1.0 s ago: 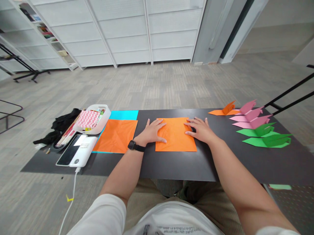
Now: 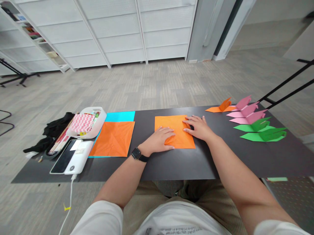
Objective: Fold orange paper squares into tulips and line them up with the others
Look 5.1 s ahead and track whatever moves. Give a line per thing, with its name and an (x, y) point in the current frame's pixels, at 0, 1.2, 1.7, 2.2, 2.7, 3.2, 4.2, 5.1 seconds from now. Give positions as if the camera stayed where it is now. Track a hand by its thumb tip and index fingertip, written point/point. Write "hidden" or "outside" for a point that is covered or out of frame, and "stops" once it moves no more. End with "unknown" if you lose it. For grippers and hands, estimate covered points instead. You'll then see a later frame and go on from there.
orange paper square: (175, 132) (175, 121) (174, 125) (176, 131) (176, 130) (177, 137) stops
left hand: (174, 149)/(177, 136) (166, 139)/(165, 123) (160, 129)/(159, 129) (164, 141)/(164, 138) (162, 127)/(159, 128) (162, 132)/(159, 133) (176, 146)/(181, 136) (176, 145)/(180, 139)
right hand: (184, 129)/(182, 122) (192, 121)/(190, 122) (191, 127)/(190, 129) (194, 135)/(192, 133) (190, 126)/(192, 129) (190, 130)/(192, 133) (187, 128)/(191, 131) (187, 127)/(189, 129)

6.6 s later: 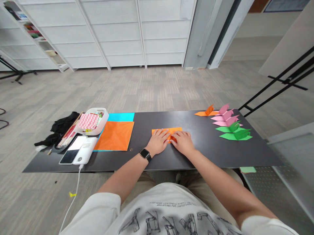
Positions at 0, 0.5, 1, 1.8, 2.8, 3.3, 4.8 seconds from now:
left hand: (168, 141)/(171, 135) (168, 140)/(171, 134) (169, 140)/(171, 135) (167, 141)/(169, 135) (170, 142)/(171, 138) (168, 141)/(169, 139) (174, 147)/(175, 144)
right hand: (172, 140)/(171, 137) (177, 140)/(177, 136) (184, 137)/(182, 134) (181, 139)/(178, 136) (180, 139)/(178, 136) (188, 137)/(182, 134) (185, 142)/(180, 138)

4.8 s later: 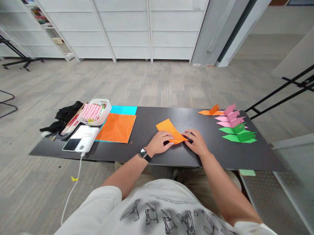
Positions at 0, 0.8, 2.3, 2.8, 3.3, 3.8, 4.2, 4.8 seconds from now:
left hand: (174, 143)/(175, 140) (167, 137)/(168, 138) (164, 133)/(167, 132) (163, 134)/(166, 132) (163, 133)/(168, 130) (164, 133)/(167, 131) stops
right hand: (185, 140)/(181, 135) (186, 139)/(182, 137) (171, 122)/(170, 122) (170, 123)/(168, 123) (170, 124)/(167, 125) (169, 124)/(167, 125) (172, 122)/(169, 123) (177, 130)/(174, 129)

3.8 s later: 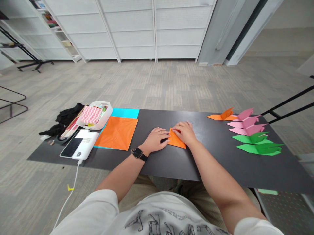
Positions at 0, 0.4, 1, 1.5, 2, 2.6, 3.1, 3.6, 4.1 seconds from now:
orange paper square: (177, 139) (177, 139) (176, 137) (177, 137) (177, 137) (177, 136) (177, 136) (177, 136) (173, 129)
left hand: (168, 141)/(172, 138) (169, 143)/(171, 138) (171, 141)/(171, 138) (172, 142)/(173, 135) (172, 142)/(174, 136) (173, 144)/(178, 139) (185, 157)/(186, 148) (185, 158)/(186, 148) (176, 140)/(179, 136)
right hand: (174, 130)/(172, 130) (177, 128)/(174, 128) (183, 137)/(179, 135) (184, 137)/(181, 134) (184, 139)/(181, 134) (185, 145)/(181, 133) (186, 137)/(183, 128) (185, 130)/(186, 123) (189, 121)/(188, 118)

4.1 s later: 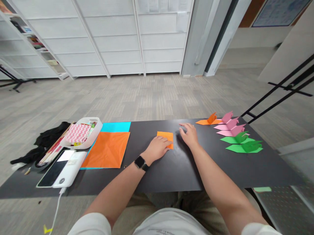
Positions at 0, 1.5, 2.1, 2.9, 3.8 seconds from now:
orange paper square: (166, 138) (160, 134) (154, 130) (158, 134) (160, 135)
left hand: (170, 149)/(172, 145) (155, 134)/(155, 132) (164, 140)/(165, 136) (163, 144)/(163, 141) (162, 143)/(163, 141)
right hand: (180, 128)/(178, 125) (170, 140)/(166, 136) (169, 140)/(165, 134) (173, 140)/(169, 140) (176, 138)/(171, 138)

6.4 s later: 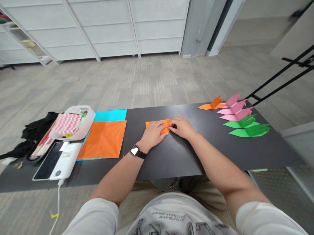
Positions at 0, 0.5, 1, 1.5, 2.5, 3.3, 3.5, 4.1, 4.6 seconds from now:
left hand: (167, 133)/(167, 128) (167, 133)/(167, 128) (168, 134)/(168, 127) (167, 134)/(167, 127) (168, 133)/(168, 125) (161, 133)/(161, 127) (162, 133)/(162, 127) (162, 130)/(164, 130) (160, 124)/(161, 125)
right hand: (170, 127)/(171, 128) (167, 131)/(168, 132) (169, 128)/(170, 130) (174, 121)/(176, 123) (172, 121)/(170, 121) (176, 122)/(173, 121) (176, 123)/(171, 122) (172, 127)/(166, 125) (177, 119)/(174, 114)

